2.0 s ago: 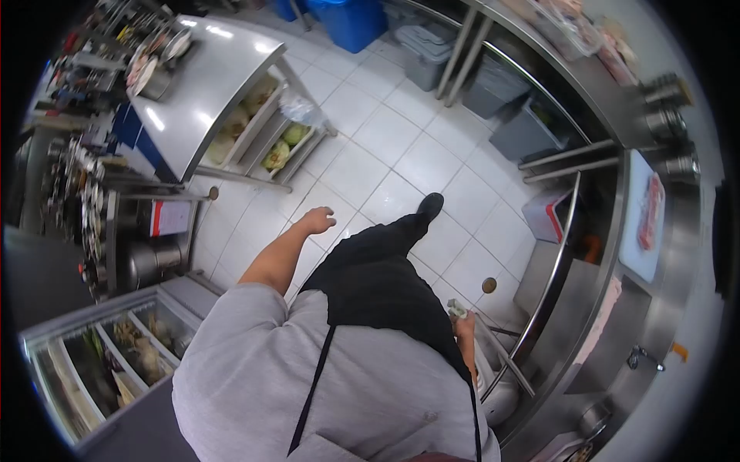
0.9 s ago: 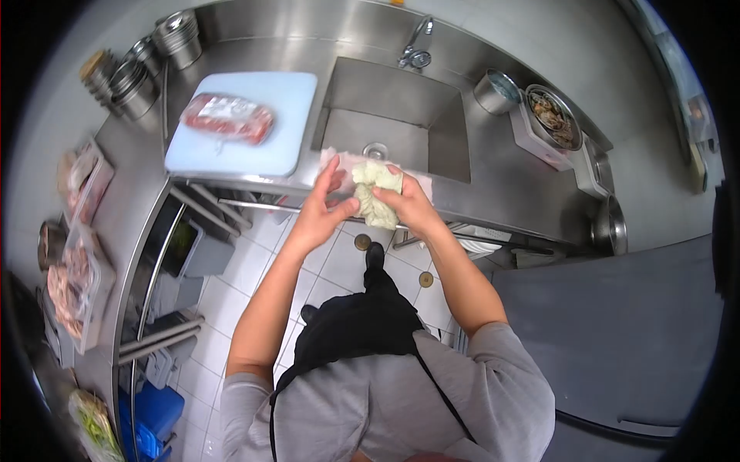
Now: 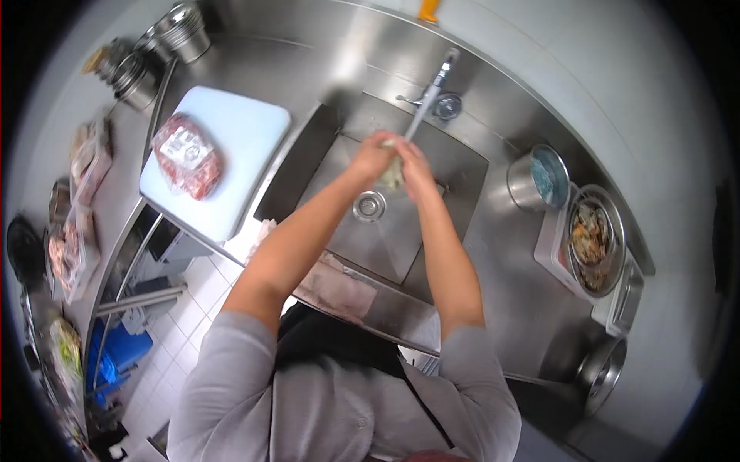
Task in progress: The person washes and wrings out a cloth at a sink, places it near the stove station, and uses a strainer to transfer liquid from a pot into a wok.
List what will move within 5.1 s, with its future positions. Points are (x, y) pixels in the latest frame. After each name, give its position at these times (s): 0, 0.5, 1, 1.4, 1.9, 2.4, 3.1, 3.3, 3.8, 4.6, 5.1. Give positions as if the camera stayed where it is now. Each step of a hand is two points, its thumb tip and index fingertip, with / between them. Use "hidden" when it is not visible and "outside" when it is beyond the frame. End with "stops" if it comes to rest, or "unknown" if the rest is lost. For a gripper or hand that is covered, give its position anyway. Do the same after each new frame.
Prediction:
pale green cloth: (393, 171) (388, 187) (364, 181) (376, 166) (383, 171) (374, 164) (404, 167) (401, 168) (394, 191) (383, 190) (387, 170)
left hand: (398, 151)/(400, 142) (383, 154)/(383, 152) (397, 138)/(381, 133) (412, 144)/(396, 142) (395, 165)/(386, 161) (380, 157)/(386, 161) (410, 142)/(410, 148) (388, 132)/(397, 142) (406, 176)/(409, 186) (394, 168)/(395, 168) (366, 174)/(366, 165)
right hand: (401, 138)/(391, 142) (389, 151)/(389, 149) (397, 158)/(394, 154) (412, 148)/(409, 144) (404, 170)/(408, 162) (394, 156)/(393, 163) (413, 155)/(419, 146) (420, 166)/(417, 163) (412, 141)/(415, 150) (402, 165)/(404, 168) (404, 170)/(404, 165)

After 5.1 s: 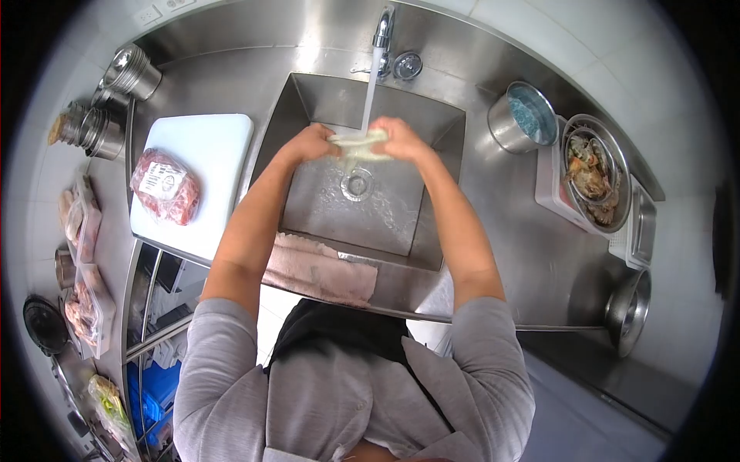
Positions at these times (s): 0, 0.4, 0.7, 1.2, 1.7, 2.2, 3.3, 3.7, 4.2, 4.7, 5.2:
pale green cloth: (358, 146) (354, 151) (356, 147) (360, 141) (358, 142) (372, 122) (369, 145) (351, 142) hidden hidden hidden
chrome faucet lever: (360, 72) (360, 72) (360, 72) (360, 72) (362, 66) (379, 74) stops
left hand: (338, 155)/(338, 145) (342, 130)/(346, 129) (351, 136)/(354, 136) (359, 143)/(367, 127) (357, 71)/(354, 60) (360, 129)/(362, 118) (357, 116)/(355, 119) (331, 121)/(336, 119) (339, 131)/(346, 127) (416, 211)/(411, 208) (409, 177)/(412, 169)
right hand: (374, 141)/(373, 135) (368, 141)/(370, 142) (339, 139)/(342, 144) (363, 122)/(358, 130) (364, 130)/(370, 128) (393, 111)/(391, 113) (371, 129)/(363, 135) (362, 136)/(352, 149) (361, 137)/(346, 152) (331, 142)/(367, 164) (317, 151)/(344, 150)

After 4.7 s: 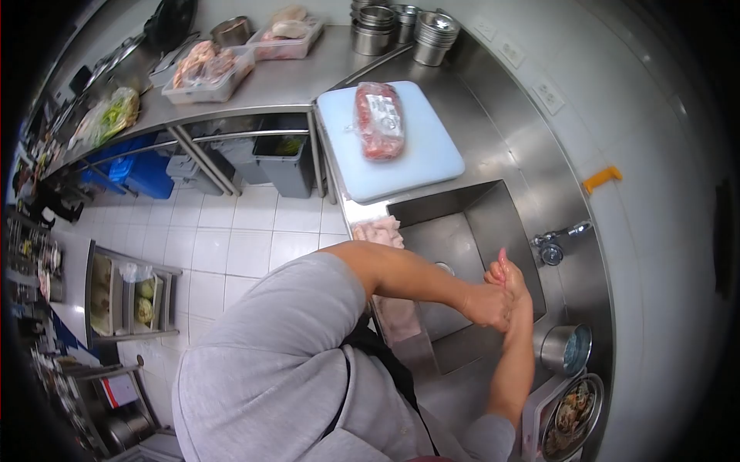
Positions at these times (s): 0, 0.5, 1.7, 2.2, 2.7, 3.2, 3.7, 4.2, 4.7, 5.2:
pale green cloth: hidden hidden (178, 363) (160, 369) (142, 383) (128, 415) (117, 414) (92, 404) (91, 390) (76, 372)
left hand: (496, 327)/(495, 323) (494, 309)/(499, 307) (168, 362)/(157, 346) (159, 375)/(156, 369) (141, 392)/(145, 396) (133, 423)/(132, 414) (124, 433)/(123, 426) (101, 424)/(102, 422) (93, 406)/(94, 406) (73, 378)/(72, 371)
right hand: (506, 247)/(505, 278) (485, 239)/(490, 255) (176, 357)/(177, 353) (154, 363)/(154, 361) (143, 378)/(142, 372) (116, 403)/(115, 402) (101, 393)/(105, 395) (82, 385)/(84, 385) (90, 375)/(91, 371) (78, 361)/(81, 365)

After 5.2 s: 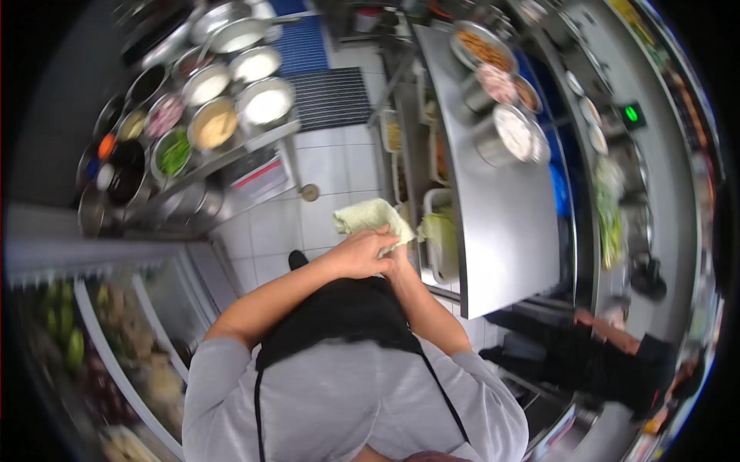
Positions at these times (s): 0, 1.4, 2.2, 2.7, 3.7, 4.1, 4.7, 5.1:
pale green cloth: (372, 221) (422, 41) (321, 230) (241, 248) (228, 246) (241, 246) (284, 181) (326, 136)
left hand: (388, 259)/(396, 240) (281, 249)/(278, 246) (275, 238)/(284, 236) (235, 253)/(236, 239) (210, 233)/(229, 223) (281, 262)/(261, 230) (323, 224)/(302, 177) (352, 151)/(308, 139)
right hand: (393, 219)/(376, 215) (414, 44)/(427, 31) (320, 217)/(320, 218) (248, 241)/(250, 234) (238, 257)/(231, 250) (270, 212)/(250, 209) (314, 140)/(287, 152) (330, 123)/(319, 118)

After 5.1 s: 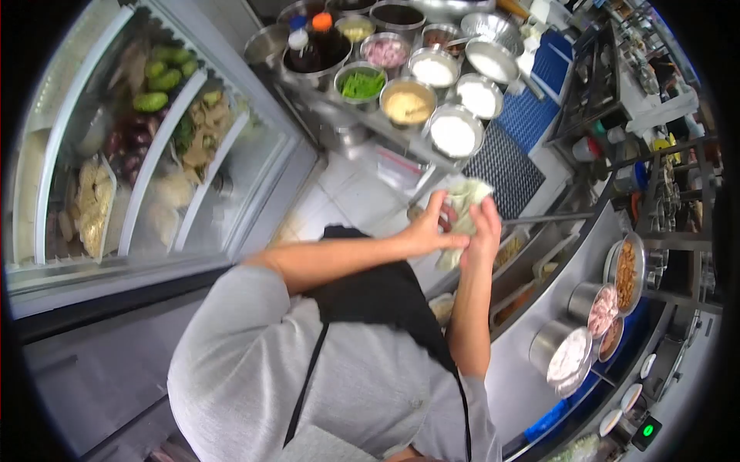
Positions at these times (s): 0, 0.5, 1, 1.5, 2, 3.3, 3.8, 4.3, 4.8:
pale green cloth: (462, 211) (497, 219) (520, 226) (513, 201) (465, 196) (508, 251) (552, 203) (590, 163) (606, 141)
left hand: (464, 242)/(450, 195) (480, 204)/(482, 197) (513, 229)/(518, 221) (516, 193)/(523, 194) (501, 176)/(492, 187) (512, 290)/(518, 288) (546, 177)/(549, 185) (582, 148)/(586, 147) (587, 121)/(584, 118)
right hand: (475, 207)/(473, 194) (509, 220)/(517, 203) (491, 225)/(495, 216) (493, 213)/(509, 191) (468, 222)/(479, 197) (525, 240)/(515, 221) (561, 215)/(559, 209) (611, 173)/(609, 173) (635, 144)/(632, 144)

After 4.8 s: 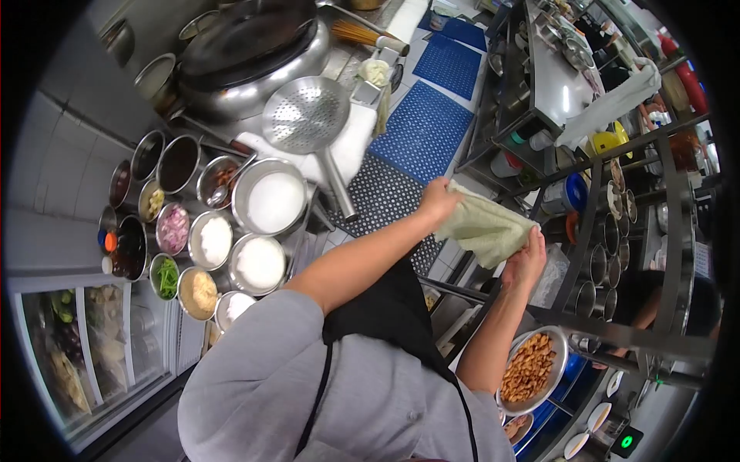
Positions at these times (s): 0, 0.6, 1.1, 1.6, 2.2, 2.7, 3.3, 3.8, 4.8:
pale green cloth: (486, 225) (506, 144) (487, 119) (481, 81) (502, 108) (507, 112) (514, 116) (514, 116) hidden
beige work glove: (383, 110) (383, 110) (383, 110) (383, 110) (383, 110) (383, 110) (383, 110) (383, 110) (401, 119)
left hand: (456, 194)/(453, 189) (480, 114)/(480, 110) (472, 88)/(466, 87) (479, 73)/(482, 72) (429, 104)/(425, 107) (441, 102)/(436, 107) (424, 123)/(418, 128) (392, 209)/(387, 214) (414, 94)/(408, 97)
right hand: (534, 227)/(529, 227) (534, 161)/(540, 162) (504, 134)/(502, 139) (491, 82)/(477, 79) (503, 101)/(510, 104) (501, 116)/(511, 114) (473, 87)/(476, 86) (427, 127)/(422, 129) (423, 115)/(424, 121)

